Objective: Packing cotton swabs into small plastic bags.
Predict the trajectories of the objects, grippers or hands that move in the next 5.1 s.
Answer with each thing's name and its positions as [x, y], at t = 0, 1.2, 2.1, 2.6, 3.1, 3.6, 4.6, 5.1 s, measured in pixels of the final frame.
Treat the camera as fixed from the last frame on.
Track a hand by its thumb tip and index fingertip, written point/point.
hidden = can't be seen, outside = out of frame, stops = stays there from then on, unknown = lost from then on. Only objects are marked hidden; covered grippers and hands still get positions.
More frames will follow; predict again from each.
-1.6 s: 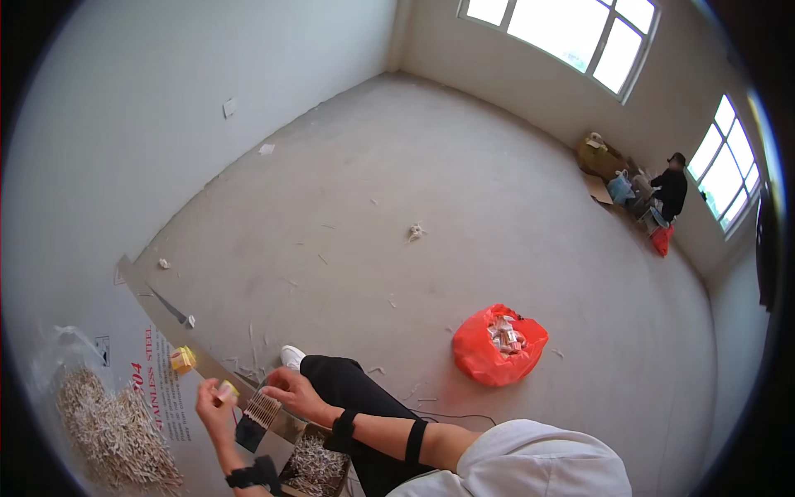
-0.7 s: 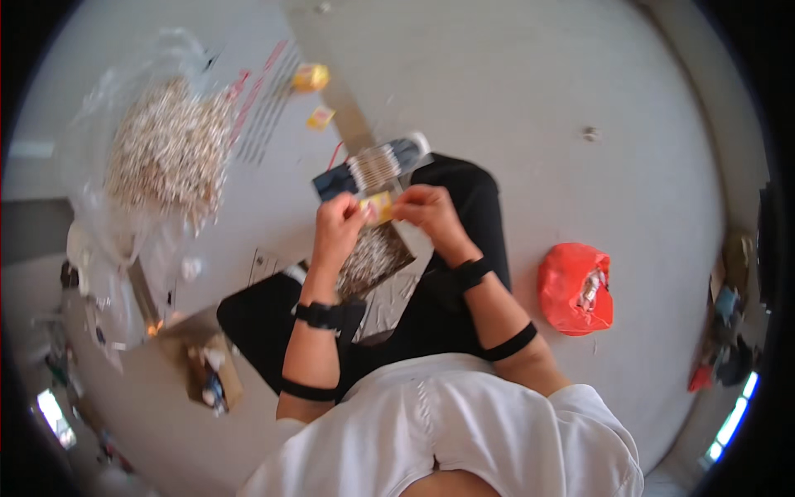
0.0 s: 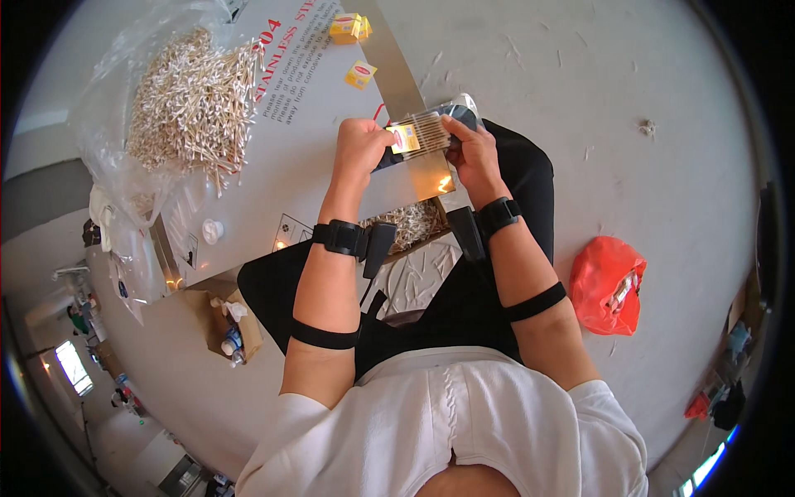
yellow paper label: [404, 138] [418, 134] stops
left hand: [395, 139]/[387, 147] [426, 158]/[377, 122] unknown
right hand: [444, 119]/[447, 119] [444, 111]/[445, 113] [443, 114]/[442, 117] [449, 118]/[447, 126] [449, 123]/[449, 131] [449, 121]/[452, 134] [451, 122]/[452, 137] [447, 110]/[450, 113]

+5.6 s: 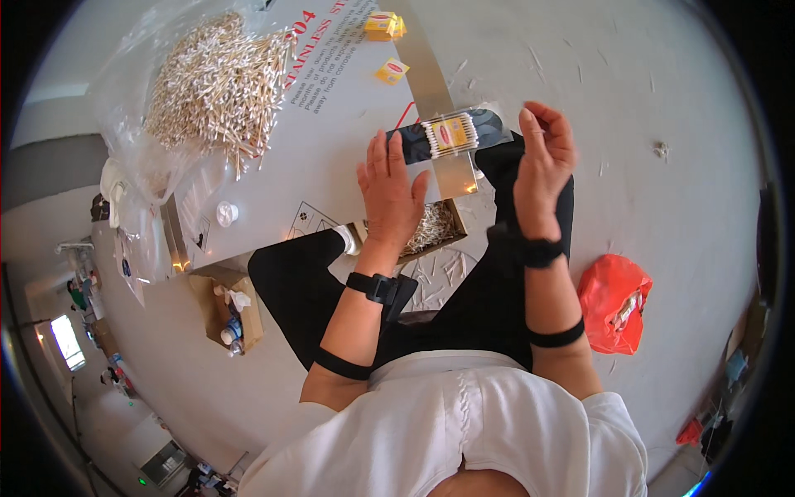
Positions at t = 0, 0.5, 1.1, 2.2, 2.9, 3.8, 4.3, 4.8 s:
left hand: [424, 174]/[395, 134] [404, 212]/[387, 176] [295, 152]/[285, 145] [231, 124]/[220, 119] [302, 190]/[294, 180] [297, 162]/[293, 162] [360, 240]/[356, 237] [336, 187]/[327, 184]
right hand: [520, 112]/[524, 106] [253, 495]/outside [343, 222]/[343, 214] [361, 194]/[361, 192] [368, 175]/[375, 166] [376, 144]/[386, 148] [383, 159]/[393, 162] [376, 156]/[385, 161]

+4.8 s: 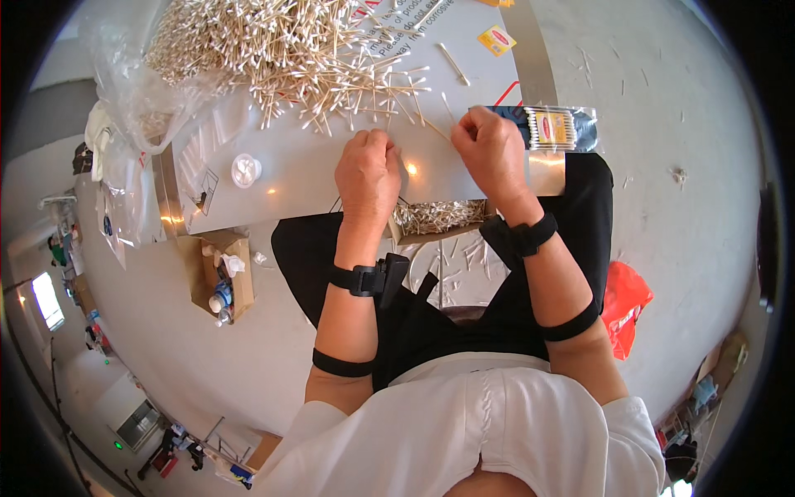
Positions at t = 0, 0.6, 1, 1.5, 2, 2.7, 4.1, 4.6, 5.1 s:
row of cotton swabs: hidden hidden hidden hidden [436, 148] [435, 150] [436, 127] [430, 125] [422, 126]
left hand: [396, 153]/[387, 149] [387, 158]/[377, 154] [384, 146]/[379, 143] [359, 114]/[364, 109] [407, 142]/[408, 136] [402, 100]/[389, 95] [412, 99]/[409, 77] [418, 146]/[412, 109] [390, 151]/[388, 134]
right hand: [457, 128]/[466, 136] [472, 87]/[481, 94] [442, 167]/[447, 162] [434, 129]/[454, 115] [455, 100]/[455, 102] [449, 177]/[453, 141] [448, 142]/[453, 99] [448, 129]/[448, 93] [452, 137]/[452, 111]

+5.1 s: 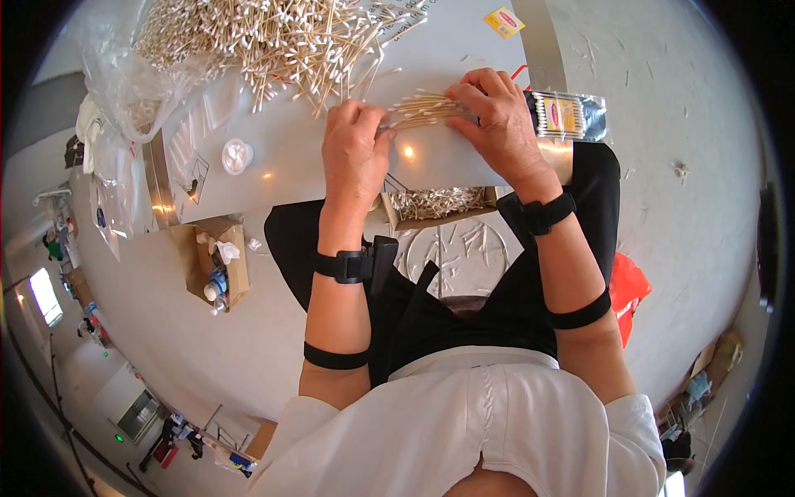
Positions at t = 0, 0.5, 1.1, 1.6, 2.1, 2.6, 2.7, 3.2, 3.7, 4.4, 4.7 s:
row of cotton swabs: [422, 109] [427, 108] [440, 109] [449, 104] [453, 115] stops
left hand: [388, 135]/[386, 118] [399, 119]/[375, 82] [419, 103]/[393, 67] [477, 141]/[440, 71] [478, 141]/[431, 82] [405, 84]/[398, 56] [398, 87]/[397, 57] [396, 121]/[376, 86] [444, 168]/[421, 116] [464, 135]/[430, 78] [372, 91]/[369, 61]
right hand: [454, 121]/[454, 95] [462, 113]/[464, 77] [483, 81]/[475, 60] [506, 89]/[490, 73] [509, 98]/[493, 77] [492, 78]/[478, 56] [496, 78]/[479, 57] [526, 106]/[513, 98] [461, 169]/[453, 147] [469, 161]/[461, 139] [506, 91]/[495, 68]

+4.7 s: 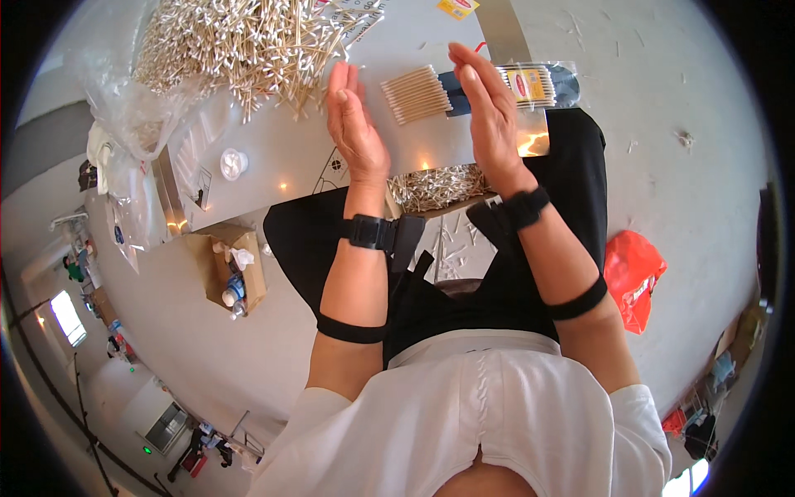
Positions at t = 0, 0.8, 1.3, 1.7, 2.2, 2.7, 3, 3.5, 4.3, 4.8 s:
left hand: [338, 90]/[339, 63] [382, 114]/[376, 95] [443, 137]/[403, 86] [447, 138]/[404, 86] unknown
right hand: [463, 69]/[454, 50] [459, 82]/[458, 78] [450, 88]/[456, 85] [450, 90]/[456, 87] [458, 85]/[465, 84] [476, 167]/[482, 166] [451, 132]/[450, 134] [467, 115]/[468, 106] [474, 129]/[478, 124] [470, 138]/[474, 137]

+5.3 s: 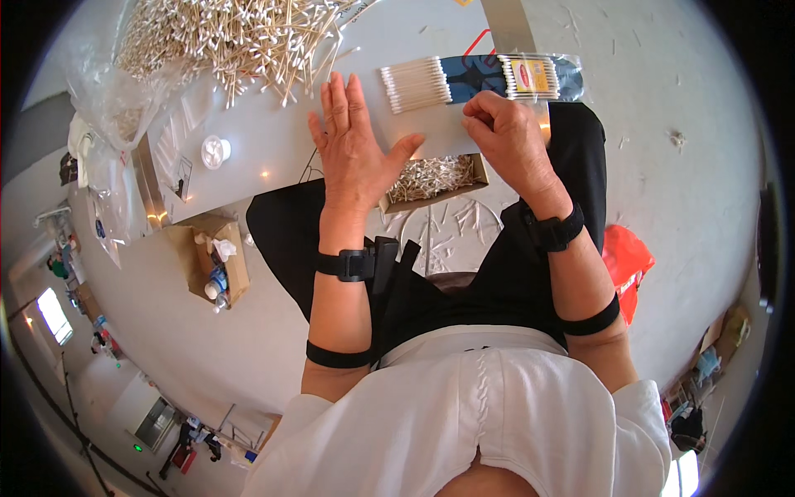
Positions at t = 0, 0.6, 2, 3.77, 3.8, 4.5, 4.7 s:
left hand: [420, 139]/[351, 77] [449, 127]/[407, 65] stops
right hand: [469, 118]/[471, 116] [460, 102]/[456, 94] [457, 100]/[456, 97] [454, 93]/[450, 75] [454, 93]/[449, 76] [445, 102]/[440, 63] [450, 104]/[446, 64]

